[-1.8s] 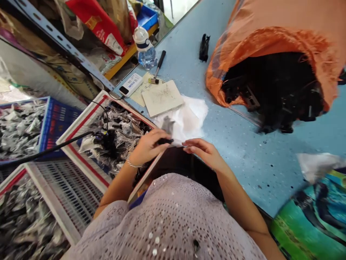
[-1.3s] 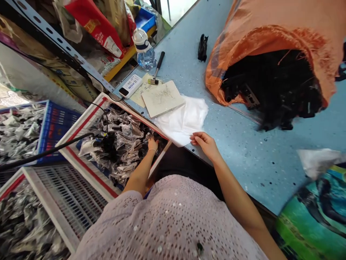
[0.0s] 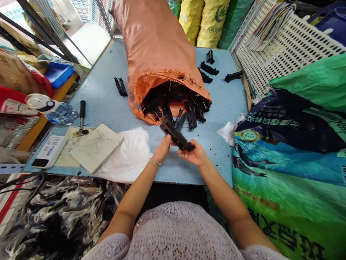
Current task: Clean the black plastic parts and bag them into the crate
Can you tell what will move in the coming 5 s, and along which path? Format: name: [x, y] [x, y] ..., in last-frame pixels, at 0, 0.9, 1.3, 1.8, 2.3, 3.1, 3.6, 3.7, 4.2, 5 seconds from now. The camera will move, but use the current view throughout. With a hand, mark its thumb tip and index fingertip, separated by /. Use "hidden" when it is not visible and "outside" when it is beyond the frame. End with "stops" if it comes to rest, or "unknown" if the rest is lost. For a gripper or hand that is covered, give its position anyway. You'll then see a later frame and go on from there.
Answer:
black plastic handle part: [177, 135] [174, 156] [189, 171] stops
black plastic handle part: [181, 119] [179, 123] [175, 133] [167, 151] [156, 152] [171, 161] stops
black plastic handle part: [168, 113] [168, 113] [168, 113] [168, 113] [168, 113] [161, 143] [159, 149] [160, 155] [183, 151] [183, 151]
black plastic handle part: [191, 116] [191, 116] [191, 116] [191, 116] [191, 116] [191, 116] [191, 116] [191, 116] [172, 135] [152, 158]
left hand: [168, 135]/[172, 130] [172, 160]/[167, 147] [159, 143]/[164, 139] [171, 156]/[161, 134] unknown
right hand: [182, 141]/[173, 145] [177, 131]/[172, 129] [178, 138]/[172, 132] [166, 144]/[169, 143] [159, 160]/[163, 163] [167, 137]/[168, 139] [163, 157]/[168, 160] [173, 138]/[176, 141] [172, 144]/[176, 138] [170, 140]/[172, 144]

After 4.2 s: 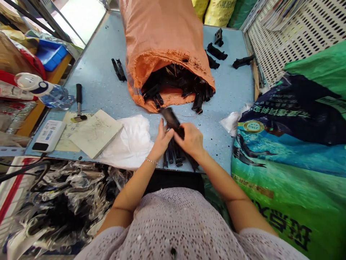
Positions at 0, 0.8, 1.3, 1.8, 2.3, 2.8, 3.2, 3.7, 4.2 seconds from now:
black plastic handle part: [178, 154] [178, 154] [178, 154] [178, 154] [178, 154] [178, 154] [192, 139] stops
black plastic handle part: [174, 123] [153, 146] [176, 141] stops
black plastic handle part: [198, 100] [198, 100] [200, 101] [172, 119] [168, 134] [157, 141] [158, 142] [158, 142] [138, 140]
left hand: [168, 130]/[165, 122] [153, 138]/[150, 132] [158, 142]/[148, 130] [174, 133]/[163, 112] [170, 148]/[162, 125] [158, 146]/[150, 129] unknown
right hand: [173, 132]/[177, 127] [171, 129]/[173, 133] [196, 108]/[196, 112] [174, 137]/[177, 138] [169, 127]/[172, 123] [168, 152]/[169, 158] [193, 143]/[191, 134] [169, 153]/[169, 144] [158, 148]/[156, 144]

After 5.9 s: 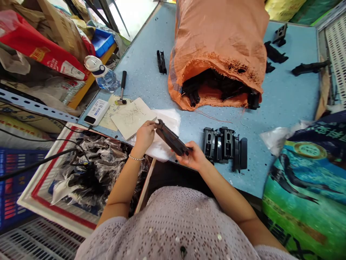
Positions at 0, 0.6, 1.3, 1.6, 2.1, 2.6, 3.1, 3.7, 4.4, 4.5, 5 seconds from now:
black plastic handle part: [209, 144] [209, 144] [209, 144] [209, 144] [209, 144] [191, 133] [176, 129] [170, 127] [169, 129] [167, 132] [103, 180]
clear plastic bag: [161, 141] [159, 143] [104, 183] hidden hidden hidden hidden hidden hidden hidden hidden
clear plastic bag: hidden hidden hidden hidden hidden hidden [161, 136] [161, 136] [161, 128] [161, 129] [114, 173]
left hand: [150, 130]/[156, 127] [149, 135]/[151, 120] [105, 179]/[106, 179] [59, 175]/[59, 177] [167, 135]/[167, 136] [159, 129]/[153, 129] [148, 133]/[152, 124] [145, 133]/[151, 126] [161, 143]/[169, 129] [168, 150]/[176, 136] [95, 184]/[94, 174]
right hand: [182, 144]/[173, 150] [173, 143]/[165, 150] [162, 161]/[160, 159] [163, 163]/[162, 161] [188, 153]/[189, 150] [189, 140]/[186, 133] [179, 134]/[175, 130] [175, 134]/[169, 127] [169, 131]/[168, 129] [172, 131]/[171, 133] [190, 152]/[185, 151]

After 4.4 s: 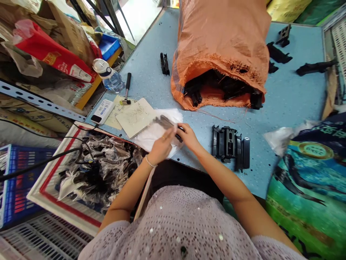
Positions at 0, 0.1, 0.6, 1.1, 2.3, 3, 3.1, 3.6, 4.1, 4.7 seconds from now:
black plastic handle part: [218, 142] [218, 142] [218, 142] [216, 143] [184, 129] [189, 127] [190, 128] [184, 146] [166, 160] hidden
black plastic handle part: [171, 128] [170, 131] [108, 175] hidden hidden hidden hidden hidden hidden hidden
clear plastic bag: [164, 126] [164, 128] [118, 169] hidden hidden hidden hidden hidden hidden hidden
clear plastic bag: hidden hidden hidden hidden hidden hidden [171, 135] [171, 137] [162, 145] hidden
left hand: [163, 142]/[172, 128] [170, 148]/[178, 134] [101, 178]/[100, 169] [93, 159]/[94, 158] [172, 133]/[171, 134] [167, 133]/[163, 131] [164, 131]/[163, 131] [163, 135]/[168, 122] [167, 167]/[172, 155] [121, 188]/[118, 186]
right hand: [172, 129]/[170, 128] [175, 130]/[174, 132] [192, 150]/[187, 149] [214, 151]/[219, 143] [182, 138]/[181, 136] [187, 137]/[187, 135] [187, 137]/[187, 136] [188, 154]/[184, 154] [172, 162]/[169, 154] [178, 155]/[177, 153]

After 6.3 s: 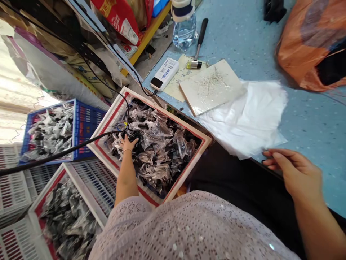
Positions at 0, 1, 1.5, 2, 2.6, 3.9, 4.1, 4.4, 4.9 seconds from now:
black plastic handle part: outside outside outside outside [344, 149] [329, 125] [313, 105] [278, 97] [273, 99]
left hand: [132, 139]/[121, 138] [128, 132]/[124, 129] [142, 133]/[137, 128] [164, 129]/[155, 126] [275, 126]/[268, 115] [264, 116]/[258, 116] [267, 113]/[253, 111] [268, 109]/[247, 108] [256, 109]/[246, 109]
right hand: [272, 152]/[268, 151] [274, 150]/[268, 150] [273, 150]/[267, 150] [277, 158]/[267, 154] outside outside outside/[331, 119] [301, 108]/[289, 110] [289, 108]/[284, 110]

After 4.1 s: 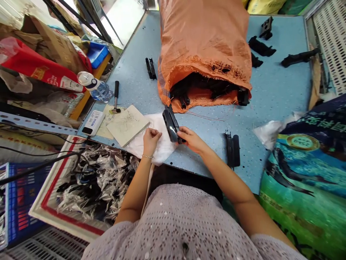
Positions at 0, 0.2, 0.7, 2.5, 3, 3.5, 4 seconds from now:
black plastic handle part: [234, 150] [234, 150] [234, 150] [242, 155] [198, 128] [170, 137] [167, 137]
black plastic handle part: [171, 125] [159, 124] [159, 125] hidden hidden hidden hidden
clear plastic bag: [163, 143] [159, 144] [155, 144] [130, 182] hidden hidden hidden
left hand: [158, 133]/[151, 134] [152, 133]/[144, 135] [147, 135]/[142, 137] [144, 181]/[135, 186] [164, 132]/[163, 134] [151, 136]/[151, 135] [146, 141]/[151, 137]
right hand: [173, 132]/[173, 133] [160, 131]/[160, 132] [158, 131]/[160, 132] [246, 145]/[236, 142] [196, 138]/[199, 141] [176, 143]/[178, 146] [171, 142]/[173, 147]

